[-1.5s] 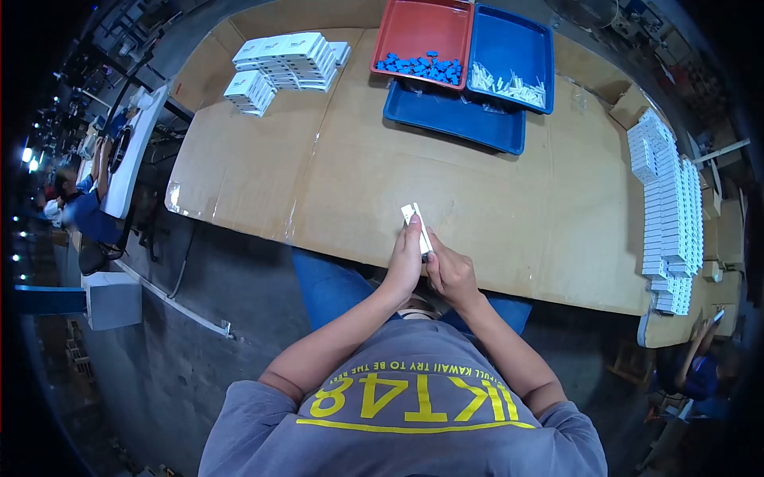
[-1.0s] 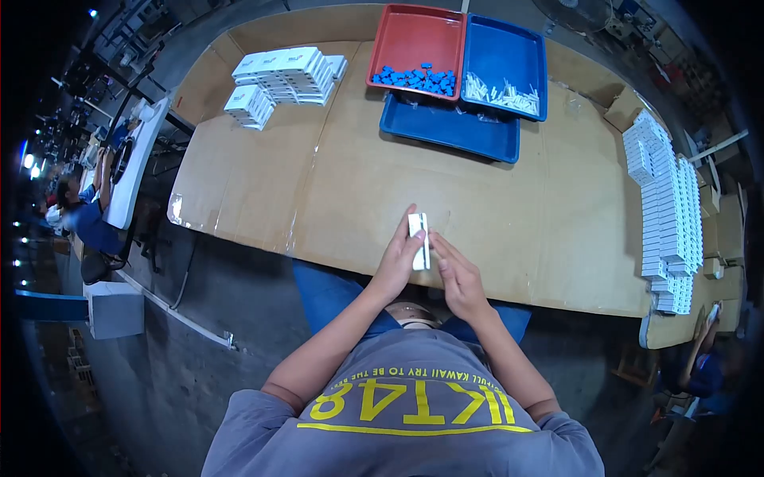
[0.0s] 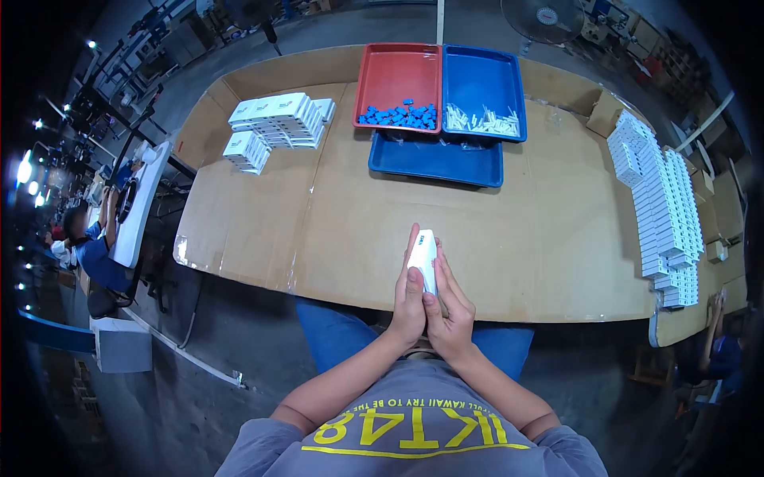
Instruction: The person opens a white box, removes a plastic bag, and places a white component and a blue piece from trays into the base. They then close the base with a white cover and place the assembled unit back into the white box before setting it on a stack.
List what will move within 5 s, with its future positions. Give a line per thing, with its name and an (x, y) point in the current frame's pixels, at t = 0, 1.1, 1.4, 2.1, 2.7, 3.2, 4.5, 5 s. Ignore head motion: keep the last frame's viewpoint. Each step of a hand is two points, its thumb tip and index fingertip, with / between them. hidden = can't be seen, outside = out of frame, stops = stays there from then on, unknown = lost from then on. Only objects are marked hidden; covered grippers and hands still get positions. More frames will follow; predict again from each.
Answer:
white square plastic base: (421, 260) (433, 322) (425, 351) (432, 382) (445, 361) (437, 362) (404, 322) (399, 317)
flat white square cover: (429, 260) (441, 324) (420, 351) (442, 383) (455, 359) (443, 362) (412, 321) (406, 316)
left hand: (412, 269)/(415, 230) (438, 358)/(420, 279) (426, 382)/(419, 312) (425, 400)/(437, 350) (427, 357)/(452, 320) (425, 333)/(454, 333) (402, 319)/(418, 314) (395, 315)/(412, 311)
right hand: (424, 292)/(437, 258) (448, 326)/(439, 301) (427, 361)/(437, 322) (443, 390)/(446, 352) (452, 395)/(478, 358) (424, 391)/(439, 348) (420, 340)/(421, 321) (418, 336)/(415, 317)

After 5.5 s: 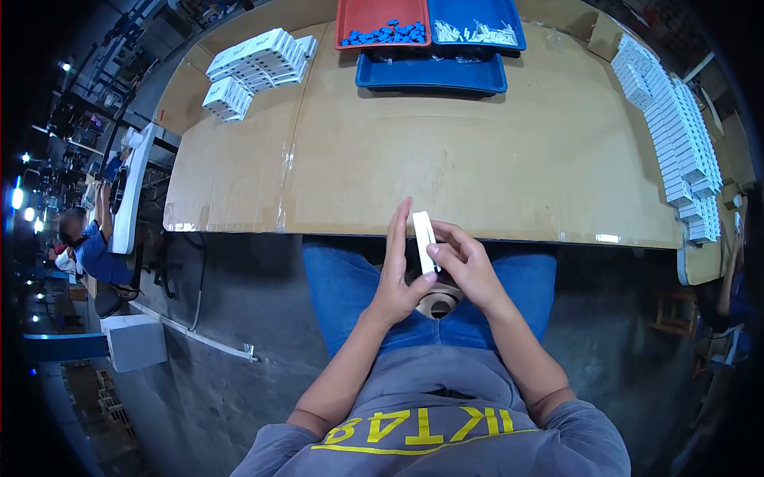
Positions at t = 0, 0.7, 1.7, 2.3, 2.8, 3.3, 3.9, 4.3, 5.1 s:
white square plastic base: (424, 242) (402, 248) (405, 252) (406, 259) (399, 243) (429, 260) (424, 232) (402, 237) (407, 236)
flat white square cover: (431, 241) (409, 249) (410, 252) (420, 259) (406, 239) (436, 258) (435, 234) (410, 235) (417, 234)
left hand: (439, 271)/(404, 202) (387, 259)/(395, 209) (418, 287)/(387, 215) (386, 278)/(405, 221) (361, 235)/(402, 203) (392, 224)/(439, 225) (433, 240)/(437, 226) (386, 225)/(407, 215) (401, 232)/(425, 231)
right hand: (429, 248)/(428, 228) (414, 279)/(419, 243) (408, 269)/(411, 237) (421, 267)/(418, 236) (417, 293)/(422, 230) (424, 294)/(426, 236) (445, 239)/(435, 211) (430, 270)/(420, 233) (436, 256)/(431, 231)

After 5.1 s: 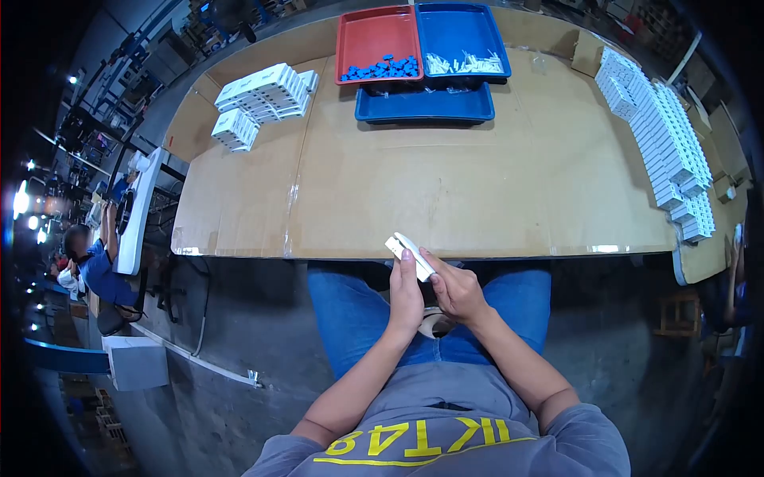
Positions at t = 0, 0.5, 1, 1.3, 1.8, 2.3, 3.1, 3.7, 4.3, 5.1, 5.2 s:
white square plastic base: (406, 256) (407, 252) (420, 258) (399, 256) (389, 264) (370, 274) (395, 279) (391, 301) (399, 280) (410, 269) (399, 269)
flat white square cover: (414, 254) (416, 251) (428, 256) (405, 254) (395, 263) (382, 270) (389, 282) (383, 300) (405, 276) (418, 267) (407, 267)
left hand: (400, 252)/(422, 252) (422, 266)/(388, 223) (390, 251)/(399, 224) (373, 259)/(394, 221) (364, 280)/(386, 231) (345, 289)/(369, 239) (399, 294)/(389, 247) (383, 317)/(382, 265) (378, 263)/(406, 247) (419, 271)/(394, 244) (401, 262)/(395, 245)
right hand: (432, 273)/(427, 251) (438, 255)/(432, 236) (425, 271)/(429, 236) (405, 288)/(412, 252) (401, 295)/(404, 261) (390, 302)/(390, 268) (398, 285)/(402, 255) (400, 299)/(394, 271) (402, 313)/(396, 259) (436, 258)/(416, 242) (423, 266)/(413, 244)

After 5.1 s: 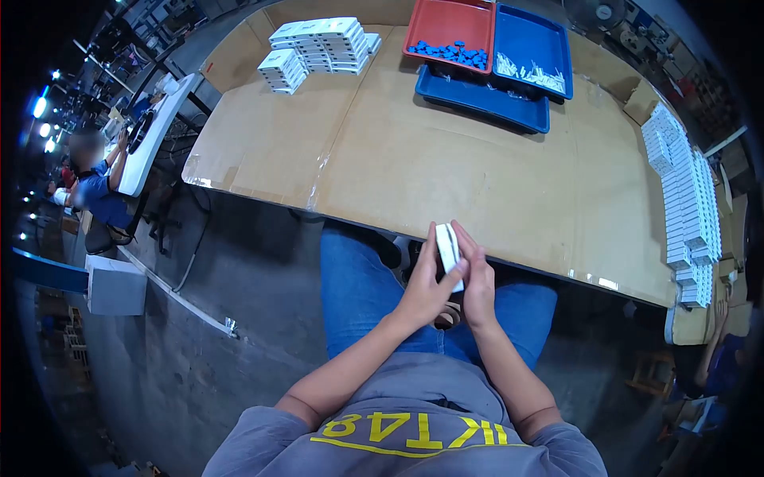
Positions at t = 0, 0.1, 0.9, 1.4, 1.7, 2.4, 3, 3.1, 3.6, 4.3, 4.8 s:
white square plastic base: (446, 253) (432, 250) (425, 244) (423, 247) (424, 244) (440, 252) (448, 251) (445, 246) (437, 193) (446, 155) (446, 157)
flat white square cover: (455, 253) (441, 250) (433, 247) (432, 249) (432, 244) (447, 252) (464, 250) (471, 244) (504, 191) (492, 164) (492, 166)
left hand: (457, 257)/(434, 224) (439, 244)/(432, 225) (427, 239)/(444, 248) (425, 241)/(441, 255) (431, 240)/(435, 230) (440, 245)/(442, 218) (439, 253)/(452, 211) (423, 234)/(448, 210) (414, 179)/(427, 169) (457, 192)/(452, 164) (456, 189)/(444, 157)
right hand: (478, 248)/(458, 228) (463, 253)/(454, 229) (445, 273)/(447, 250) (443, 274)/(445, 254) (457, 262)/(452, 243) (446, 279)/(461, 238) (465, 277)/(472, 242) (477, 265)/(475, 246) (514, 209)/(515, 199) (480, 178)/(486, 167) (441, 82)/(446, 79)

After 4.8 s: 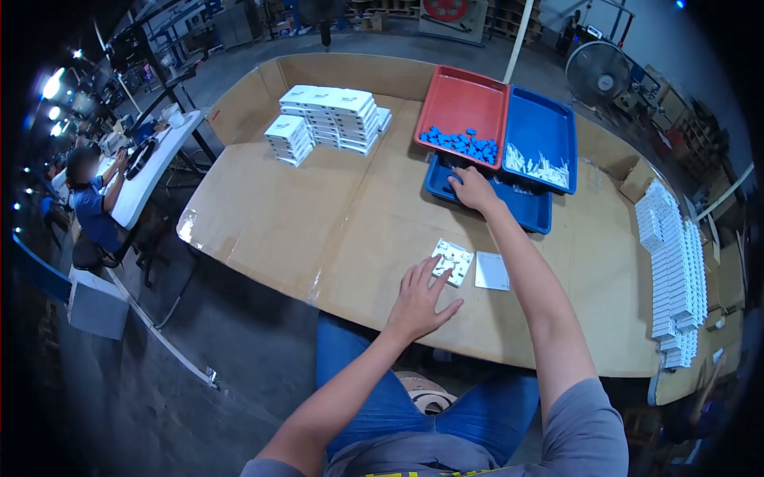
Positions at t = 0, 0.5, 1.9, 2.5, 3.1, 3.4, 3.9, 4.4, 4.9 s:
small clear plastic bag: hidden (469, 176) (467, 349) (469, 348) (466, 347) (467, 353) (466, 349) (458, 348) (458, 348)
left hand: (459, 302)/(450, 269) (456, 302)/(447, 271) (470, 341)/(470, 340) (458, 346)/(455, 344) (465, 358)/(458, 349) (467, 360)/(465, 353) (460, 351)/(456, 348) (453, 338)/(455, 343) (452, 341)/(450, 332)
right hand: (451, 178)/(455, 172) (473, 185)/(477, 184) (483, 348)/(481, 341) (481, 348)/(480, 345) (477, 350)/(477, 349) (474, 349)/(473, 352) (475, 344)/(475, 345) (466, 356)/(468, 348) (469, 352)/(465, 350)

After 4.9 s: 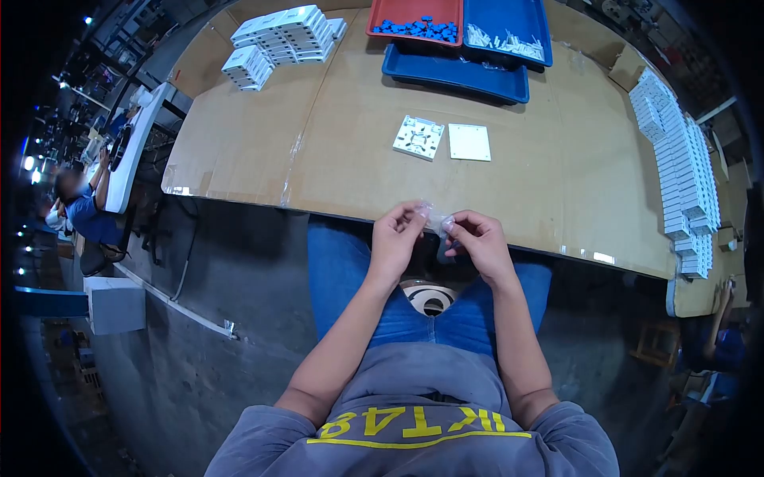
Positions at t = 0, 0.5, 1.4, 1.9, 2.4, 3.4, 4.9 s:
small clear plastic bag: (436, 221) (432, 234) (435, 238) (442, 249) (437, 248) (447, 226) (428, 178)
left hand: (426, 211)/(425, 204) (444, 246)/(440, 220) (449, 248)/(445, 213) (444, 230)/(450, 245) (438, 219)/(452, 239) (445, 202)/(466, 214) (419, 157)/(451, 167)
right hand: (449, 223)/(445, 223) (449, 228)/(442, 225) (447, 225)/(439, 234) (454, 217)/(433, 214) (450, 215)/(429, 223) (463, 189)/(449, 196) (496, 43)/(495, 44)

